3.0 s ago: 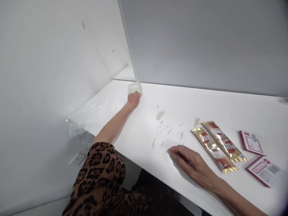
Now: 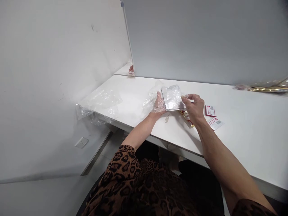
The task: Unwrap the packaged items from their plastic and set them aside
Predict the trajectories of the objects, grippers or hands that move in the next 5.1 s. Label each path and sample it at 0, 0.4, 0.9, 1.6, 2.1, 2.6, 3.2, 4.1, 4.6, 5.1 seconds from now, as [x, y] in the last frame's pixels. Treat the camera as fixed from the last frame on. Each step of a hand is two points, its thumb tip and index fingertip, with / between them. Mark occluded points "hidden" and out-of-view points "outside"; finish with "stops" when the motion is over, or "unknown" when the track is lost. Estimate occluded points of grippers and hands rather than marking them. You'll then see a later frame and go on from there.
silver and green foil pouches: [172, 98] [167, 97] [168, 96] [196, 89] [180, 89] [181, 92] [182, 90] [189, 91] [185, 97] [179, 100]
clear plastic wrap: [157, 98] [154, 101] [153, 104] [183, 91] [172, 85] [183, 81] [170, 82] [185, 82] [181, 85] [170, 110]
left hand: [158, 92]/[172, 93] [155, 92]/[172, 92] [155, 91]/[169, 92] [174, 99]/[177, 96] [171, 93]/[176, 92] [169, 93]/[173, 91] [179, 96]/[178, 87] [183, 98]/[182, 92] [161, 92]/[162, 93] [169, 91]/[171, 98]
right hand: [181, 95]/[185, 97] [170, 116]/[168, 114] [184, 94]/[186, 97] [191, 92]/[196, 95] [180, 96]/[188, 95] [214, 89]/[214, 91] [199, 86]/[194, 91] [179, 99]/[184, 88] [190, 93]/[190, 93] [183, 96]/[186, 97]

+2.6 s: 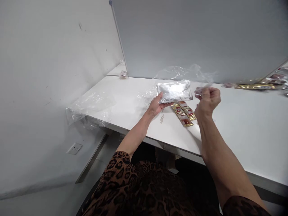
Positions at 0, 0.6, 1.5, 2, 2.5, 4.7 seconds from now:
silver and green foil pouches: [174, 92] [175, 90] [180, 91] [177, 97] [172, 99] [181, 102]
clear plastic wrap: [176, 81] [162, 82] [177, 82] [174, 85] [164, 110] hidden
left hand: [162, 93]/[166, 91] [172, 96]/[171, 87] [175, 98]/[174, 92] [155, 93]/[155, 94] [162, 91]/[164, 98] unknown
right hand: [205, 87]/[205, 90] [191, 86]/[186, 91] [172, 99]/[176, 88] [182, 93]/[182, 92] [176, 95]/[178, 97] [186, 99]/[192, 97]

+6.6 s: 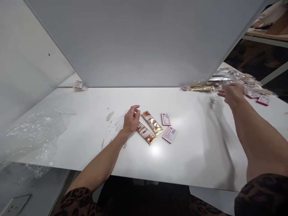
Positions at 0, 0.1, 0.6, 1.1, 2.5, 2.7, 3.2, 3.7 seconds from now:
small red and white box: [166, 119] [166, 119] [166, 119] [166, 121] [188, 138] [199, 134] [245, 107] hidden
red and white barcode box: [170, 134] [170, 134] [170, 134] [170, 134] [187, 140] [198, 136] [246, 113] hidden
left hand: [139, 112]/[140, 108] [139, 112]/[140, 109] [140, 114]/[143, 115] [139, 115]/[143, 115] [138, 113]/[141, 114] stops
right hand: [218, 81]/[227, 84] [210, 89]/[217, 91] [157, 123]/[164, 112] [160, 122]/[169, 115] [185, 142]/[191, 142] [194, 137]/[202, 140] [236, 109]/[246, 108] [204, 93]/[204, 88]

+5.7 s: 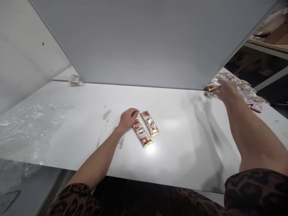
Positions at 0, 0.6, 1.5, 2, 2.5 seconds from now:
gold and red sachet: [142, 133] [142, 133] [141, 131] [220, 152] hidden
gold and red sachet: [150, 123] [148, 123] [143, 140] [232, 152] hidden
right hand: [216, 79]/[213, 78] [143, 128]/[150, 118] [130, 140]/[143, 135] [221, 145]/[223, 147] unknown

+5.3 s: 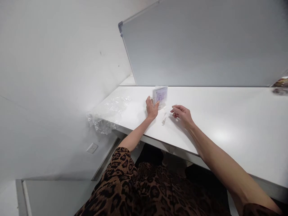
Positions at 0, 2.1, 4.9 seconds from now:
green and purple pouches: [160, 95] [177, 103] hidden
clear plastic wrap: [160, 98] [187, 118] [177, 102]
right hand: [171, 107]/[173, 108] [187, 111]/[190, 103] unknown

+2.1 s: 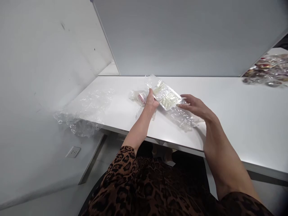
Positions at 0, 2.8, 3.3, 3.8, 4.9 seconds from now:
green and purple pouches: [166, 96] hidden hidden hidden [193, 99]
clear plastic wrap: [178, 111] [169, 96] [83, 101] [85, 111] [97, 103]
red box in clear plastic: [140, 98] [140, 98] [140, 98] [140, 98] [146, 98]

